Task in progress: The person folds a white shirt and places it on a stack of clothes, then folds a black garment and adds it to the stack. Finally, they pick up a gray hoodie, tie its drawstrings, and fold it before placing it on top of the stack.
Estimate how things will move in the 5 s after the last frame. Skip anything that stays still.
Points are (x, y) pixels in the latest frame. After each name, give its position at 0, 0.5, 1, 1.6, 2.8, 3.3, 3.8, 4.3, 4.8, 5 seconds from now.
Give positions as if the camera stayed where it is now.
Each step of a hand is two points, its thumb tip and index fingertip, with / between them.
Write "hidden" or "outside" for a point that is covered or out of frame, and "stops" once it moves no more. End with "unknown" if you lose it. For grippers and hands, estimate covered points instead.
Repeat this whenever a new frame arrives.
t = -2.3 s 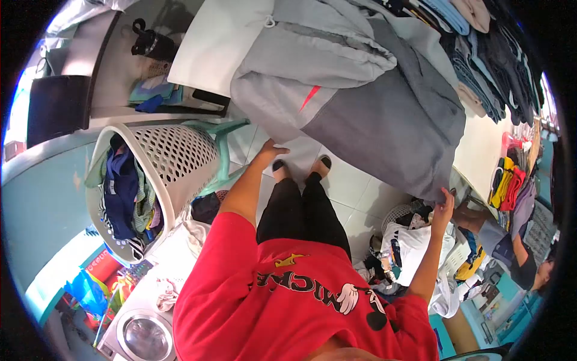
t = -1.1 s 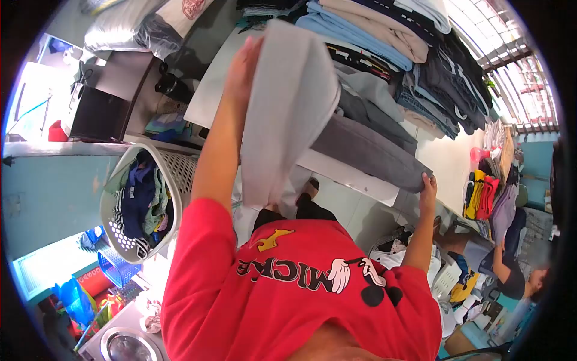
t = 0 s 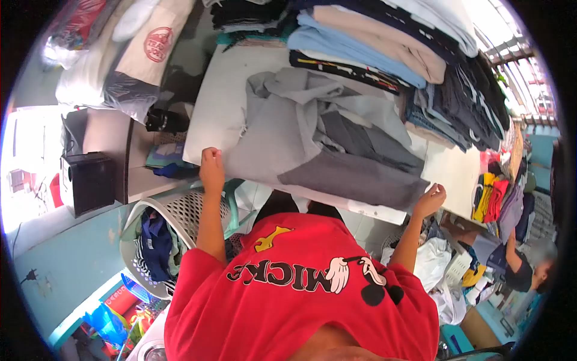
two-tone gray zip hoodie: (325, 149) (308, 137) (328, 133) (344, 156) (347, 171) (352, 147) (351, 154) (348, 154) (347, 150) (340, 151)
left hand: (219, 151)/(217, 151) (267, 161)/(272, 158) (246, 141)/(273, 146) (234, 149)/(269, 155) (285, 143)/(294, 131) (245, 132)/(264, 134) (247, 161)/(264, 165) (251, 162)/(252, 157) (252, 174)/(249, 180) (285, 152)/(280, 138)
right hand: (434, 182)/(437, 183) (275, 94)/(284, 82) (298, 148)/(293, 123) (423, 198)/(423, 192) (441, 227)/(423, 153) (421, 180)/(418, 181) (448, 190)/(441, 189) (450, 195)/(446, 196) (436, 194)/(443, 194) (403, 176)/(414, 168)

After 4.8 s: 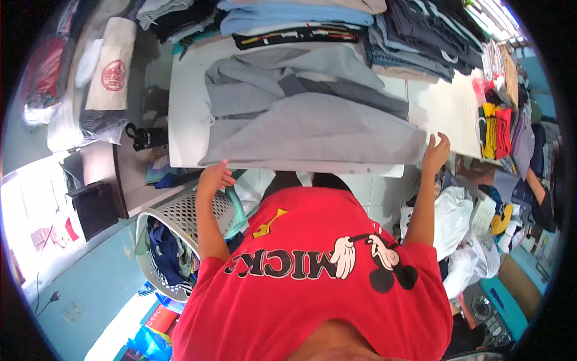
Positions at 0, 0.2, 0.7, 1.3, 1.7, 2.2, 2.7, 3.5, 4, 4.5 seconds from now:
two-tone gray zip hoodie: (311, 110) (303, 113) (305, 126) (303, 116) (305, 104) (307, 99) (310, 90) (284, 91) (284, 126) (292, 128)
left hand: (227, 161)/(228, 167) (246, 130)/(240, 119) (255, 162)/(243, 144) (271, 110)/(284, 94) (282, 71)/(281, 61) (232, 70)/(227, 64) (197, 65)/(194, 63) (207, 60)/(203, 55) (192, 161)/(190, 152) (245, 176)/(231, 156)
right hand: (431, 135)/(438, 133) (384, 123)/(394, 110) (368, 143)/(377, 126) (391, 122)/(400, 120) (410, 83)/(405, 82) (388, 100)/(393, 105) (447, 65)/(440, 63) (379, 62)/(372, 52) (397, 143)/(393, 133) (378, 149)/(377, 135)

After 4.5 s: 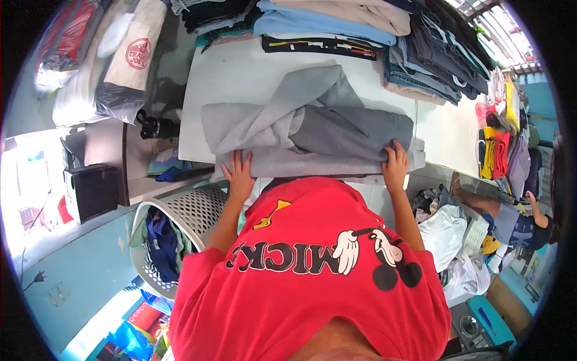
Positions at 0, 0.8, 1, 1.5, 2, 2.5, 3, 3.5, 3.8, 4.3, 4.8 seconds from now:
two-tone gray zip hoodie: (309, 134) (302, 121) (302, 121) (294, 118) (299, 126) (297, 119) (295, 119) (278, 118) (243, 115) (286, 126) (301, 124)
left hand: (256, 176)/(245, 154) (229, 104)/(218, 93) (209, 85)/(208, 89) (232, 99)/(227, 85) (227, 163)/(226, 147) (239, 110)/(235, 94) (240, 115)/(234, 97) (240, 113)/(240, 98) (268, 109)/(281, 108) (270, 110)/(281, 121) (232, 119)/(239, 110)
right hand: (387, 161)/(388, 148) (410, 135)/(409, 127) (428, 125)/(426, 116) (405, 133)/(405, 122) (405, 159)/(400, 150) (376, 129)/(387, 117) (347, 84)/(355, 76) (352, 42)/(359, 33) unknown

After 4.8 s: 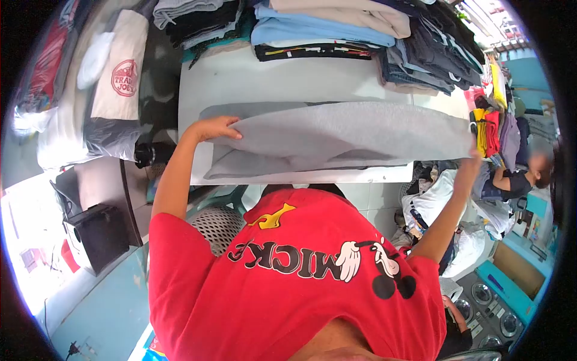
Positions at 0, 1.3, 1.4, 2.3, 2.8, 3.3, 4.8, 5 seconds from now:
two-tone gray zip hoodie: (316, 137) (330, 137) (333, 135) (333, 136) (325, 126) (304, 111) (297, 116) (297, 118)
left hand: (240, 138)/(244, 127) (211, 112)/(205, 112) (209, 112)/(203, 116) (324, 151)/(322, 128) (336, 148)/(335, 121) (356, 148)/(361, 131) (249, 120)/(239, 118) (254, 119)/(243, 117)
right hand: (463, 154)/(466, 152) (440, 140)/(439, 138) (445, 139)/(444, 138) (398, 156)/(389, 158) (411, 142)/(408, 136) (326, 137)/(333, 122) (303, 113)/(292, 99) (285, 120)/(271, 115)

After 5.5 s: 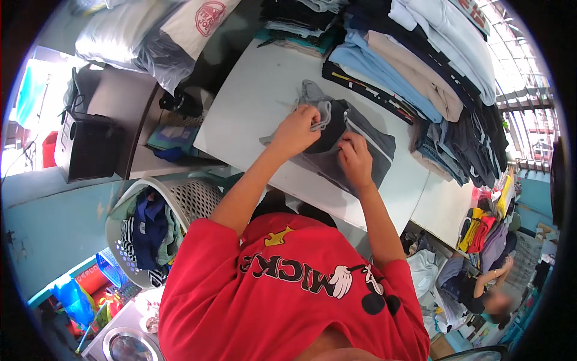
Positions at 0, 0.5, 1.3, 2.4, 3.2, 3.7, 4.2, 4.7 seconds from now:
two-tone gray zip hoodie: (341, 140) (342, 143) (350, 146) (337, 153) (346, 152) (343, 154) stops
left hand: (318, 131)/(313, 121) (318, 132)/(318, 126) (346, 144)/(337, 126) (299, 151)/(295, 140) (313, 122)/(302, 117) (305, 117)/(298, 115) (303, 119)/(297, 115) (317, 142)/(313, 139)
right hand: (343, 150)/(341, 145) (321, 144)/(322, 134) (306, 194)/(303, 188) (350, 191)/(356, 179) (385, 123)/(385, 126) (391, 127)/(394, 133) (365, 154)/(379, 139) (384, 156)/(383, 153)

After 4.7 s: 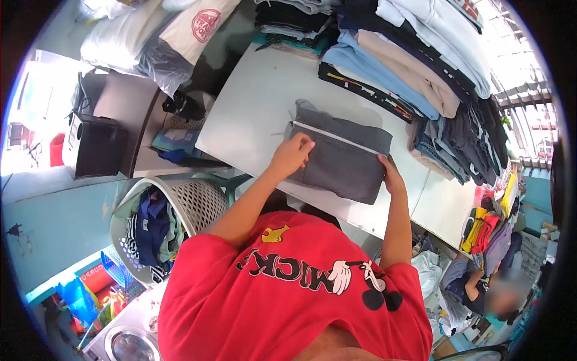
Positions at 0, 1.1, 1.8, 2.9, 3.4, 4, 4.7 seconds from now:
two-tone gray zip hoodie: (338, 155) (316, 140) (317, 142) (450, 23) (450, 16) stops
left hand: (311, 141)/(308, 138) (262, 139)/(277, 136) (278, 159)/(274, 145) outside unknown
right hand: (380, 154)/(381, 151) (383, 174)/(382, 166) (354, 161)/(369, 158) (501, 66)/(490, 63) (486, 124)/(492, 118) (338, 199)/(346, 181) (344, 196)/(354, 183)

